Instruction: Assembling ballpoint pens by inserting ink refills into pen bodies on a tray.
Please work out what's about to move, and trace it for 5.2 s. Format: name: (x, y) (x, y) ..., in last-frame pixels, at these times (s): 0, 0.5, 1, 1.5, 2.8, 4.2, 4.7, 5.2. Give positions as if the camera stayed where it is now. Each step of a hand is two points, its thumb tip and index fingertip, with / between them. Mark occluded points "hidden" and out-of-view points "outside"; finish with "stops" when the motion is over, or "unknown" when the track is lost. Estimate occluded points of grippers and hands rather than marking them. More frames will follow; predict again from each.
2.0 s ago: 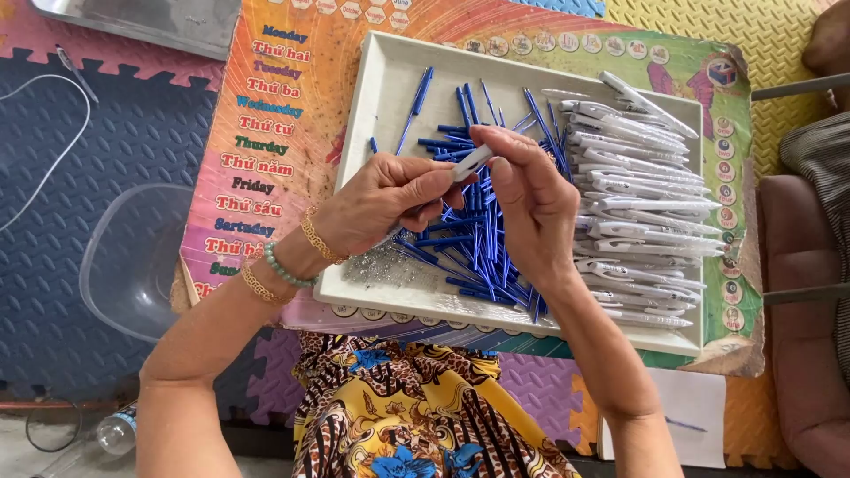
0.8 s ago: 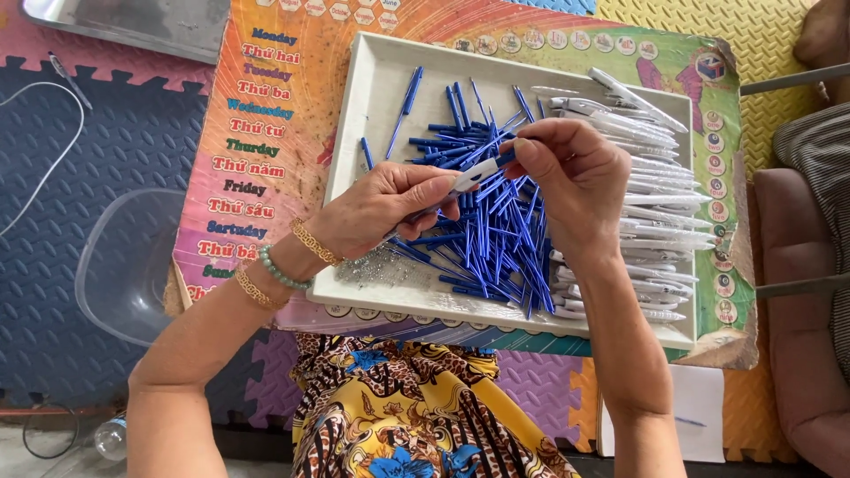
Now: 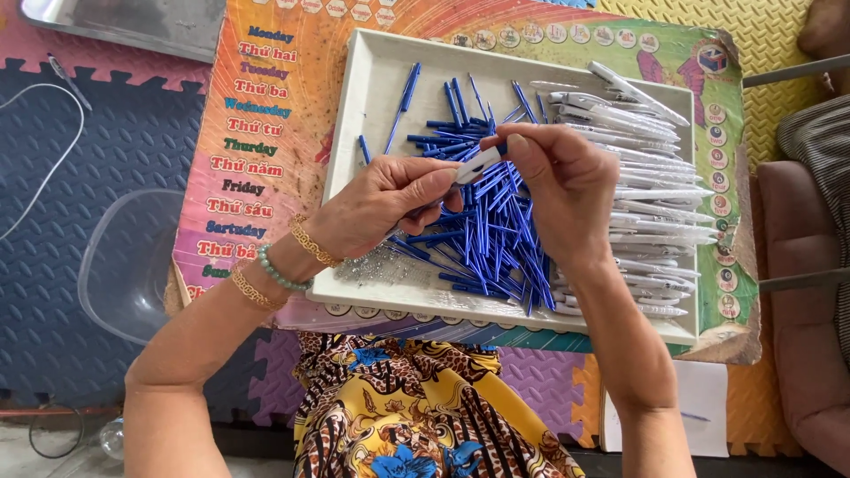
white pen barrel: (448, 185) (447, 182) (442, 187) (442, 187) (441, 187) (461, 187) (465, 184) (476, 197)
blue pen plunger: (503, 147) (505, 141) (540, 139) (518, 145) (504, 150) (522, 159) (527, 155) (538, 173)
left hand: (441, 172)/(467, 164) (441, 172)/(467, 162) (438, 177)/(465, 172) (438, 177)/(462, 171) (438, 182)/(457, 187) (460, 174)/(484, 173) (462, 175)/(487, 172) (473, 183)/(496, 194)
right hand: (511, 141)/(500, 127) (528, 135)/(507, 127) (606, 100)/(584, 110) (568, 112)/(558, 124) (522, 142)/(523, 124) (527, 147)/(517, 142) (544, 149)/(525, 147) (539, 162)/(530, 159)

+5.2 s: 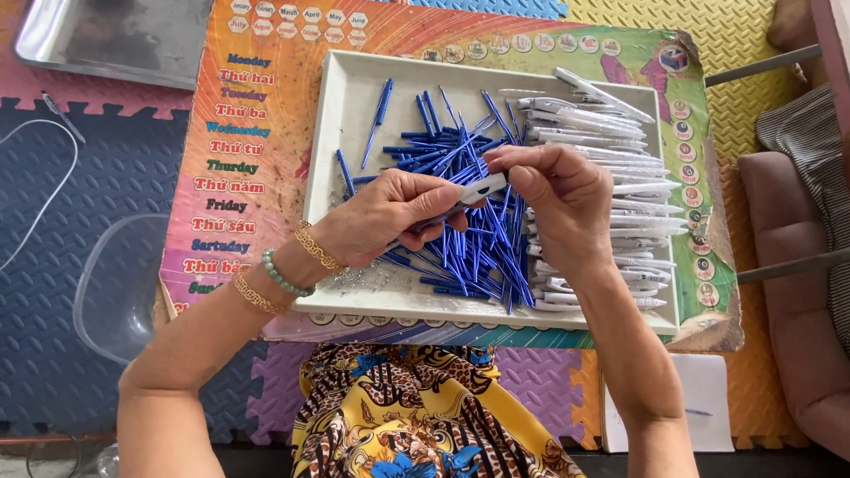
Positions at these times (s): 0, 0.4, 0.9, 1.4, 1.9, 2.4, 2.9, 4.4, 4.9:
white pen barrel: (453, 203) (455, 205) (455, 204) (455, 209) (448, 209) (444, 211) (444, 209) (226, 318) (218, 298)
blue pen plunger: (509, 177) hidden hidden hidden (526, 170) (511, 171) (504, 172) hidden hidden
left hand: (448, 190)/(472, 199) (452, 195)/(471, 201) (454, 199)/(473, 198) (455, 210)/(470, 194) (447, 202)/(471, 185) (443, 198)/(469, 182) (443, 195)/(469, 182) (233, 305)/(229, 301) (242, 203)/(223, 175)
right hand: (508, 166)/(500, 164) (507, 171)/(503, 175) (508, 168)/(501, 175) (507, 177)/(506, 188) (578, 141)/(571, 149) (543, 153)/(539, 147) (526, 157)/(531, 142) (814, 221)/(798, 217) (782, 275)/(768, 280)

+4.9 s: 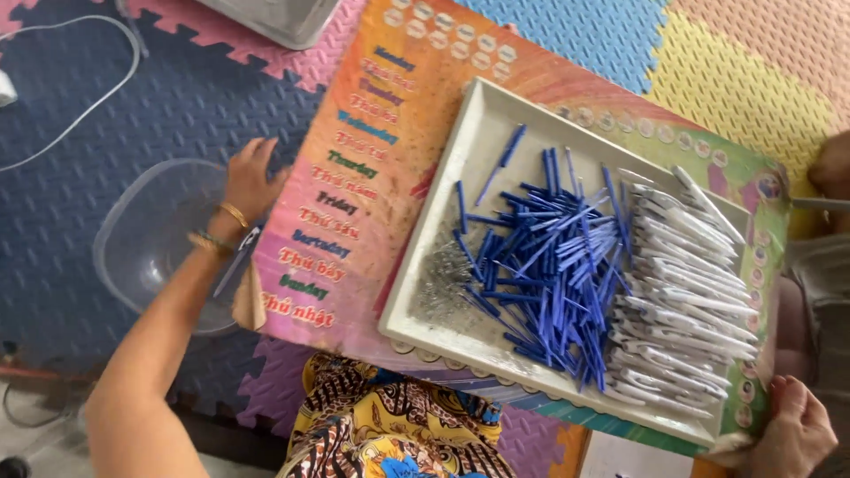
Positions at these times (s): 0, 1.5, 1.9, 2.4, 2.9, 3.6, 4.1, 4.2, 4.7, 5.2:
white rectangular tray: (574, 260) (574, 260) (574, 260) (544, 243) (519, 231) (470, 215) (469, 251) (469, 251) (490, 255) (510, 243)
left hand: (287, 170)/(276, 137) (414, 134)/(429, 88) (570, 84)/(583, 57) (653, 150)/(653, 146) (569, 107)/(568, 120) (411, 126)/(401, 104) (380, 60)/(369, 49) (430, 41)/(424, 17) (426, 39)/(415, 41) (338, 165)/(329, 155)
right hand: (794, 386)/(777, 386) (723, 376)/(734, 360) (745, 391)/(758, 368) (623, 411)/(633, 390) (647, 370)/(632, 361) (638, 197)/(636, 191) (662, 383)/(677, 415) (618, 432)/(603, 442) (643, 396)/(640, 385) (699, 249)/(699, 258)

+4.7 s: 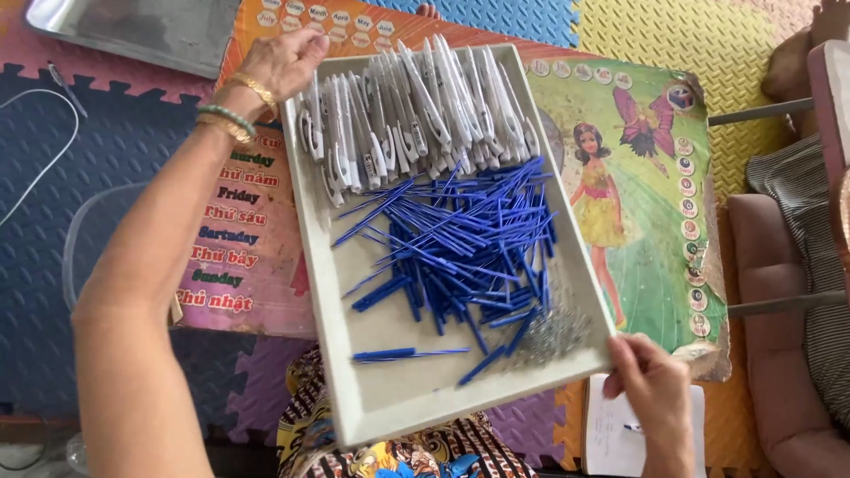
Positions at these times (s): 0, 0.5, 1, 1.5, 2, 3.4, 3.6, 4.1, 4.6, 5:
white rectangular tray: (438, 236) (453, 221) (481, 216) (486, 222) stops
thin blue ink refill: hidden hidden hidden hidden hidden (746, 260) (730, 252) (694, 261) (548, 305) (560, 307)
small metal spring: hidden hidden hidden hidden hidden (629, 200) (633, 218) (628, 236) (490, 301) (492, 294)
left hand: (328, 36)/(325, 41) (258, 176)/(251, 168) (303, 287)/(286, 271) (334, 299)/(350, 286) (395, 288)/(403, 274) (618, 201)/(634, 197) (621, 215)/(634, 214) (624, 239)/(627, 211) (411, 293)/(414, 280) (438, 289)/(436, 284)
right hand: (611, 350)/(609, 339) (648, 191)/(653, 201) (659, 142)/(663, 132) (629, 207)/(636, 195) (524, 300)/(536, 303) (719, 247)/(734, 247) (711, 239)/(717, 241) (667, 249)/(674, 251) (518, 312)/(520, 303) (529, 308)/(531, 301)

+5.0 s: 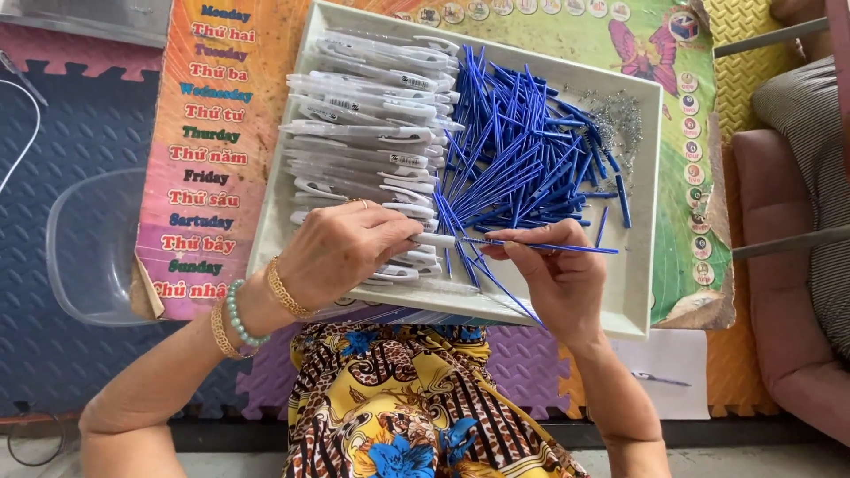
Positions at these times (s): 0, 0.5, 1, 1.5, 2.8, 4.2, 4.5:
white pen barrel: (392, 236) (421, 240) (412, 210) (421, 217) (417, 217) (407, 202) (424, 216)
blue pen plunger: hidden hidden hidden (531, 253) (500, 191) (460, 180) (485, 196)
left hand: (416, 237)/(415, 233) (442, 241)/(449, 233) (414, 220)/(422, 198) (432, 216)/(445, 184) (428, 225)/(446, 195) (418, 211)/(425, 184) (438, 227)/(446, 197)
right hand: (511, 250)/(512, 242) (503, 248)/(509, 236) (518, 274)/(517, 259) (552, 262)/(540, 246) (480, 200)/(483, 172) (476, 215)/(467, 182) (477, 207)/(477, 180)

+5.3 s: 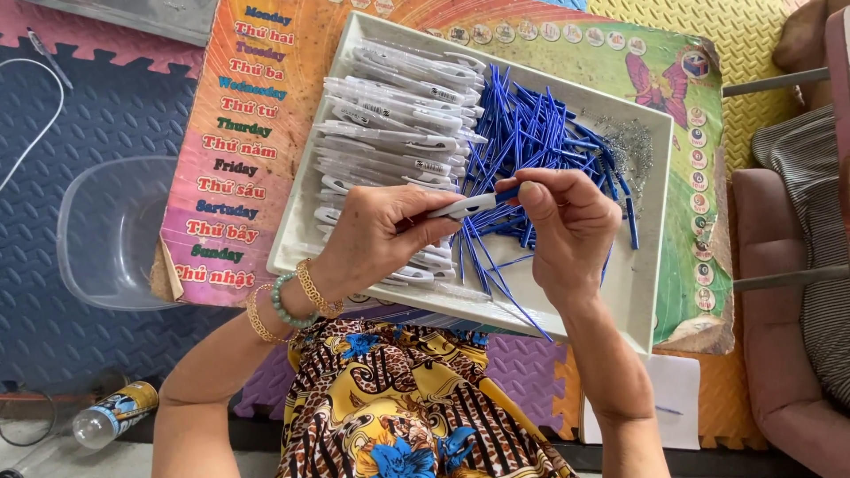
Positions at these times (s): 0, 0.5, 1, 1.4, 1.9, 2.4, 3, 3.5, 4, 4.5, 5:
white pen barrel: (438, 215) (433, 212) (436, 213) (171, 148) hidden hidden hidden hidden hidden hidden hidden
thin blue ink refill: hidden hidden hidden hidden (494, 251) (726, 224) (722, 229) (747, 219) (679, 213) (632, 207) (589, 182)
small metal spring: hidden hidden hidden hidden hidden hidden hidden (608, 180) (609, 195) (563, 201) (518, 178)
white pen barrel: hidden hidden hidden hidden hidden hidden hidden hidden hidden (412, 146) (439, 176)
left hand: (452, 225)/(460, 200) (450, 220)/(457, 198) (453, 225)/(457, 199) (193, 179)/(154, 130) (153, 222)/(165, 244) (369, 145)/(387, 127) (602, 121)/(594, 132) (592, 175)/(592, 175) (592, 188)/(586, 189) (410, 171)/(419, 154) (474, 176)/(481, 165)
right hand: (525, 189)/(519, 175) (522, 183)/(517, 180) (509, 215)/(501, 181) (522, 243)/(522, 223) (502, 257)/(499, 232) (692, 224)/(707, 221) (699, 221)/(705, 222) (723, 206)/(728, 207) (651, 202)/(652, 200) (611, 204)/(614, 199) (561, 182)/(564, 175)

